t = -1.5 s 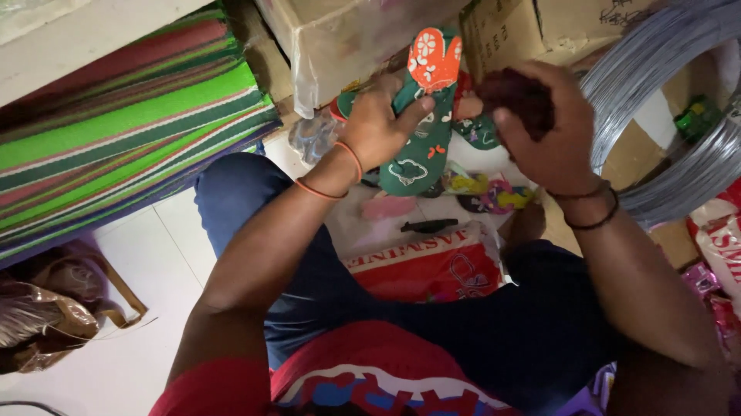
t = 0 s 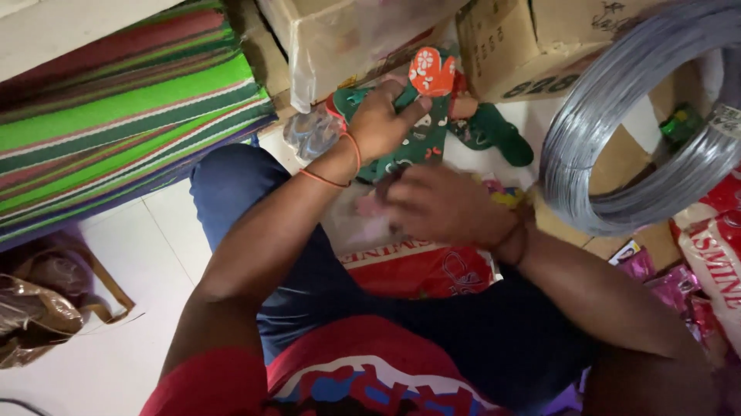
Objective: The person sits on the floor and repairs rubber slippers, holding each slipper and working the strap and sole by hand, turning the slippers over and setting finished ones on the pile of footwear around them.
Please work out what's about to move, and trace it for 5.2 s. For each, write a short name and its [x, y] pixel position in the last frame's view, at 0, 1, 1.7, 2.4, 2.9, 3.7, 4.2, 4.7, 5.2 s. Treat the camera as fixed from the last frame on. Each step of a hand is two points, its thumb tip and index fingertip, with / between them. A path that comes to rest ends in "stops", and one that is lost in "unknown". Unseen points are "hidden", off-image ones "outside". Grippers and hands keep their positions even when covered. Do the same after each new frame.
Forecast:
green flip-flop with orange heel: [417, 121] [412, 125] [421, 117] [420, 137] [421, 146] [429, 157] [416, 187] [415, 187] [426, 176]
dark maroon cloth: [391, 187] [422, 151] [403, 174] [467, 113] [452, 126] [478, 113] [438, 148] [440, 146] [471, 113]
left hand: [425, 105]/[420, 92] [432, 107]/[408, 114] [439, 107]/[418, 113] [442, 114]/[421, 122] [441, 118]/[419, 121] [442, 180]/[438, 133] [444, 182]/[439, 133] [440, 175]/[444, 134] [444, 184]/[442, 138]
right hand: [404, 213]/[383, 198] [407, 180]/[408, 168] [406, 192]/[405, 181] [464, 138]/[451, 121] [450, 149]/[438, 135] [485, 142]/[477, 134] [442, 177]/[424, 157] [437, 164]/[429, 149] [470, 143]/[467, 121]

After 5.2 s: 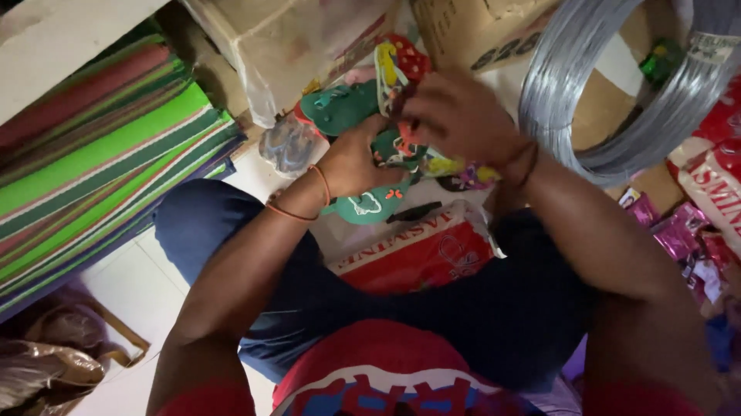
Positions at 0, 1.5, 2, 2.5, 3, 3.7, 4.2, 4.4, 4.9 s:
green flip-flop with orange heel: [384, 173] [415, 161] [389, 138] [349, 101] [338, 92] [280, 119] [255, 120] [257, 114] [333, 97]
green flip-flop with orange heel: hidden [436, 119] [473, 45] [435, 28] [400, 49] [353, 71] [344, 79] [340, 85] [392, 128]
dark maroon cloth: [408, 104] hidden hidden [501, 40] [477, 72] [409, 109] [396, 149] [392, 162] [458, 81]
left hand: [403, 177]/[392, 133] [403, 181]/[409, 122] [394, 184]/[392, 144] [377, 103]/[370, 96] [358, 82]/[343, 42] [301, 60]/[369, 74] [303, 68]/[321, 61] [317, 71]/[322, 54] [392, 120]/[377, 77]
right hand: [414, 133]/[405, 113] [431, 163]/[441, 129] [487, 74]/[495, 48] [466, 68]/[488, 53] [446, 104]/[472, 92] [386, 144]/[396, 124] [366, 177]/[377, 130] [373, 187]/[364, 143] [457, 95]/[454, 66]

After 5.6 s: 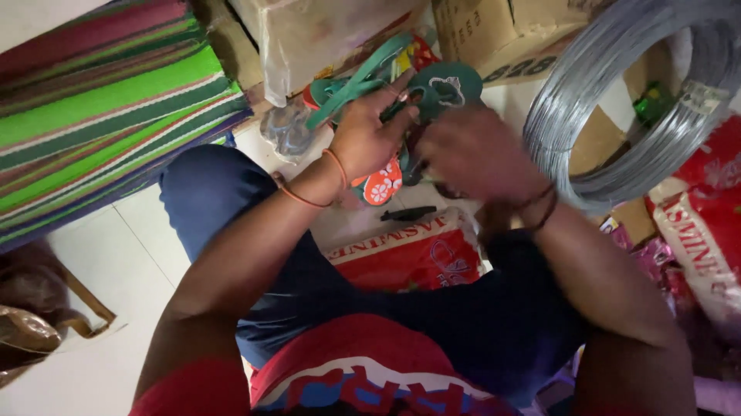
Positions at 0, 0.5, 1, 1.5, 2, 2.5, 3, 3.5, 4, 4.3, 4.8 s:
green flip-flop with orange heel: [417, 125] [412, 134] [410, 123] [410, 136] [416, 136] [407, 127] stops
dark maroon cloth: [424, 144] [450, 105] [412, 147] [447, 90] [470, 91] [427, 117] [421, 122] [443, 104] [433, 109] [455, 86] [441, 95]
left hand: [409, 117]/[409, 71] [409, 113]/[408, 71] [407, 108]/[403, 66] [412, 123]/[412, 83] [416, 122]/[416, 81] [405, 110]/[402, 70] [404, 113]/[400, 73] [399, 108]/[394, 68] stops
right hand: [436, 158]/[424, 140] [443, 117]/[438, 101] [418, 149]/[410, 138] [451, 113]/[446, 96] [467, 105]/[463, 89] [439, 134]/[431, 121] [422, 143]/[414, 128] [442, 108]/[435, 98] [433, 124]/[427, 111] [451, 100]/[448, 86] [439, 116]/[436, 100]

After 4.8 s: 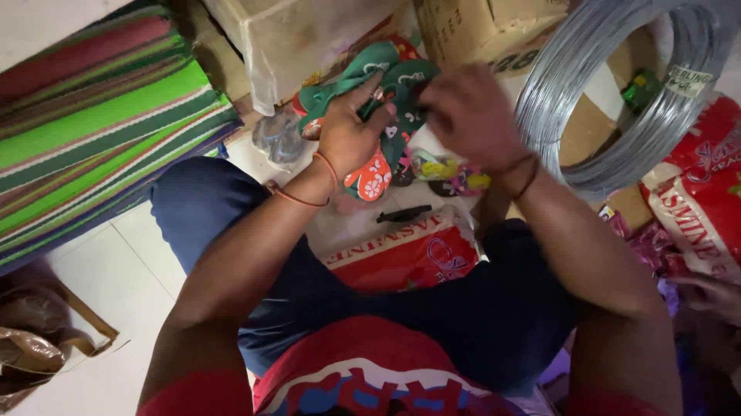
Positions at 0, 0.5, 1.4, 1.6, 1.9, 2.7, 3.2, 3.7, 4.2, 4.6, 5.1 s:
green flip-flop with orange heel: [350, 81] [348, 78] [356, 93] [367, 81] [344, 89] [364, 90] [334, 88] [344, 87] [355, 79] [350, 78] [338, 75]
green flip-flop with orange heel: [394, 129] [389, 125] [408, 140] [401, 141] [394, 128] [400, 145] [392, 119] [393, 120] [397, 119] [394, 116] [384, 113]
dark maroon cloth: [426, 97] [403, 139] [484, 68] [467, 93] [404, 136] [449, 103] [388, 138] [387, 141] [365, 184] [360, 183] [357, 180]
left hand: [388, 111]/[381, 75] [385, 110]/[377, 74] [394, 121]/[405, 114] [390, 120]/[400, 110] [385, 114]/[385, 83] [399, 124]/[398, 91] [384, 109]/[372, 69] [387, 112]/[372, 70] [386, 118]/[373, 72] [384, 114]/[369, 68] [377, 110]/[363, 67]
right hand: [426, 118]/[421, 101] [406, 144]/[401, 134] [470, 80]/[471, 63] [454, 116]/[452, 98] [418, 156]/[400, 138] [444, 120]/[435, 107] [391, 162]/[377, 153] [386, 171]/[375, 158] [371, 206]/[353, 197] [373, 205]/[353, 191] [370, 201]/[352, 186]

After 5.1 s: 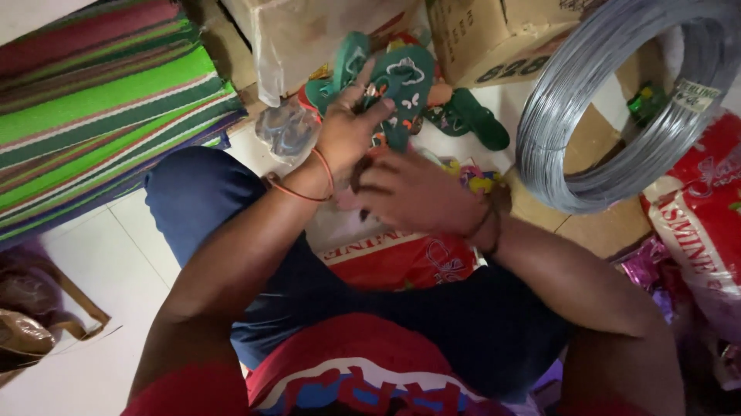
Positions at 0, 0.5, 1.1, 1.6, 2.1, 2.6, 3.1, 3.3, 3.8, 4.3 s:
green flip-flop with orange heel: [348, 69] [331, 62] [344, 85] [342, 82] [356, 78] [345, 65] [338, 69] [344, 89] [345, 79] [345, 65]
green flip-flop with orange heel: [394, 111] [388, 97] [393, 122] [392, 123] [398, 118] [392, 110] [389, 112] [392, 125] [393, 115] [387, 113]
dark maroon cloth: [364, 179] [372, 159] [397, 136] [386, 144] [371, 177] [364, 191] [360, 181] [382, 147] [369, 174] [373, 188]
left hand: [387, 108]/[374, 62] [380, 103]/[362, 53] [386, 114]/[375, 68] [387, 114]/[375, 68] [400, 118]/[387, 73] [383, 108]/[369, 62] [388, 109]/[378, 71] [386, 117]/[379, 71] [383, 111]/[372, 68] [381, 106]/[369, 64]
right hand: [376, 202]/[358, 185] [387, 185]/[372, 174] [397, 154]/[384, 142] [386, 176]/[373, 161] [380, 200]/[367, 190] [379, 216]/[355, 201] [380, 199]/[359, 188] [387, 174]/[372, 161] [383, 202]/[369, 189] [384, 209]/[362, 192]

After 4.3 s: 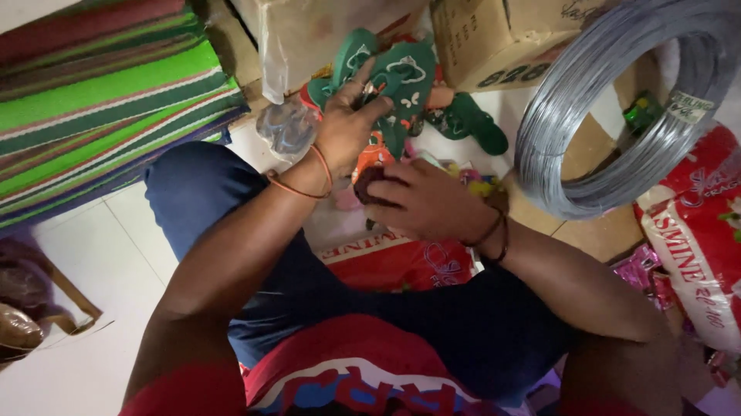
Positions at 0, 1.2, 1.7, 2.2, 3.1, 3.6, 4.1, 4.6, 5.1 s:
green flip-flop with orange heel: [351, 64] [378, 84] [390, 78] [386, 76] [333, 97] [343, 92] [338, 95] [379, 93] [359, 78]
green flip-flop with orange heel: [391, 113] [402, 146] [407, 139] [407, 140] [403, 139] [401, 143] [401, 135] [408, 150] [407, 141]
dark maroon cloth: [375, 187] [449, 118] [458, 112] [440, 113] [472, 82] [454, 99] [459, 112] [473, 92] [467, 96]
left hand: [386, 106]/[375, 63] [401, 133]/[404, 88] [415, 129]/[412, 84] [412, 123]/[408, 81] [399, 121]/[397, 82] [398, 117]/[407, 98] [389, 118]/[393, 107] [414, 123]/[408, 127] [403, 124]/[403, 86]
right hand: [386, 209]/[364, 192] [442, 134]/[444, 124] [451, 116]/[440, 97] [442, 139]/[433, 115] [450, 97]/[448, 69] [443, 112]/[441, 83] [438, 128]/[440, 99] [457, 102]/[455, 76] [455, 110]/[449, 88]

